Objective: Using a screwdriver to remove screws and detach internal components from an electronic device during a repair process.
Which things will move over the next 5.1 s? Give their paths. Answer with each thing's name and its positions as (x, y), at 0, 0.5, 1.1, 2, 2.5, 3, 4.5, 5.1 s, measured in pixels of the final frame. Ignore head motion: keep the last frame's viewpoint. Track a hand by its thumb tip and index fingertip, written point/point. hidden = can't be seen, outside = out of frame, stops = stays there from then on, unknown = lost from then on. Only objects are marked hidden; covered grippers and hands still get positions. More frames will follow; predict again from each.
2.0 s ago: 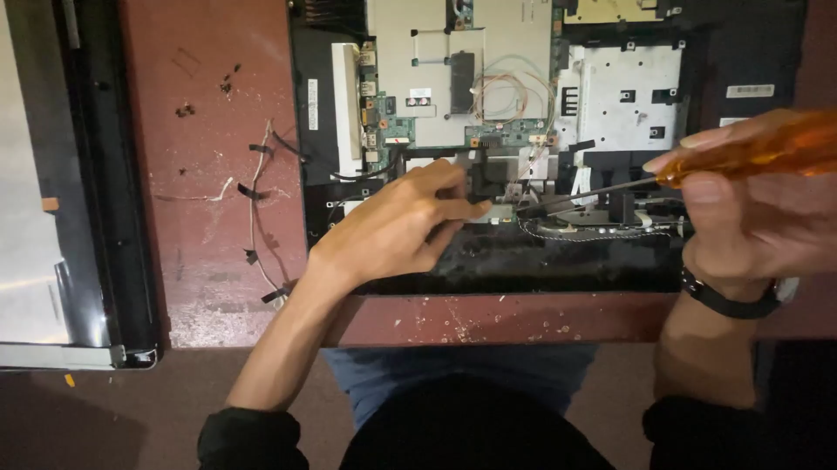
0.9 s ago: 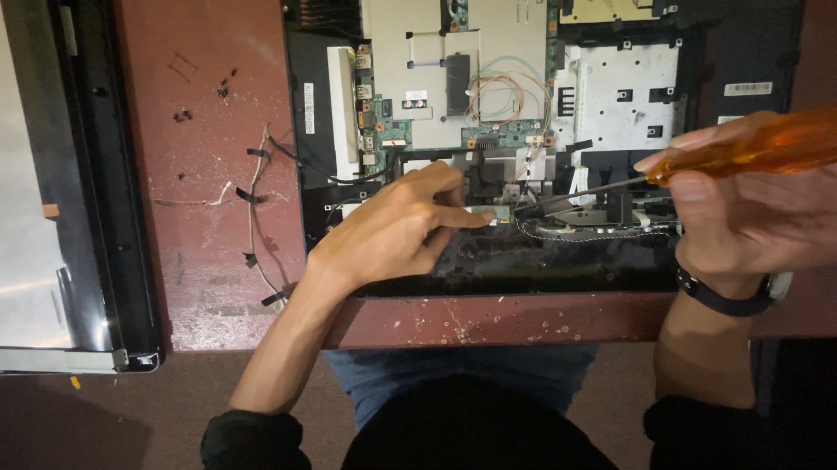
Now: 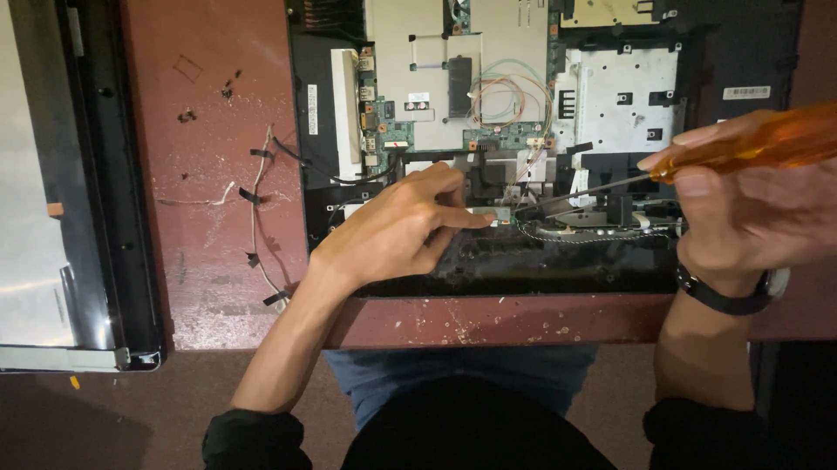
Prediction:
orange-handled screwdriver: (685, 167) (719, 167) (724, 159) (716, 156) (690, 159) (683, 144) (716, 125) (718, 162)
left hand: (437, 224)/(492, 218) (489, 244)/(487, 201) (481, 213)/(486, 198) (477, 201)/(475, 183) (472, 189)/(463, 187) (474, 199)/(459, 172) (430, 228)/(485, 217) (429, 236)/(484, 216)
right hand: (684, 161)/(694, 146) (802, 154)/(766, 131) (817, 148)/(795, 139) (784, 150)/(775, 154) (729, 164)/(831, 169) (724, 141)/(818, 125) (792, 110)/(793, 99) (783, 143)/(743, 140)

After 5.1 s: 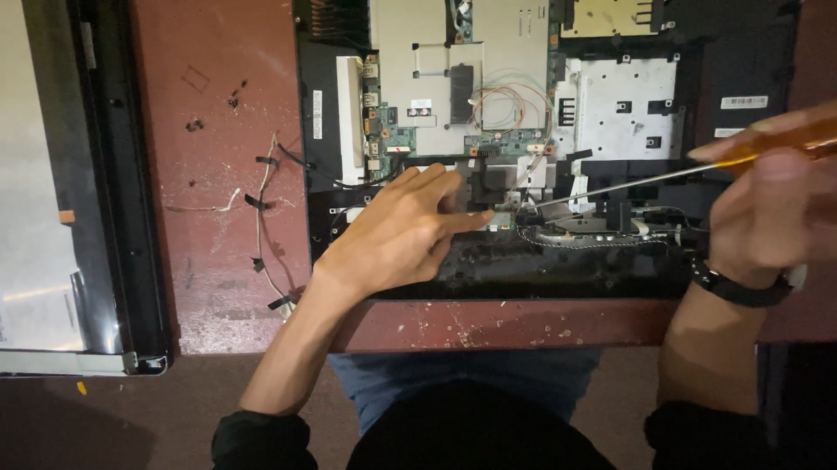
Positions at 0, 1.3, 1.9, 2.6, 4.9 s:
orange-handled screwdriver: (722, 164) (676, 168) (657, 173) (625, 190) hidden
right hand: (788, 146)/(747, 142) (680, 166)/(760, 147) (650, 173)/(787, 168) (754, 145)/(655, 189) unknown

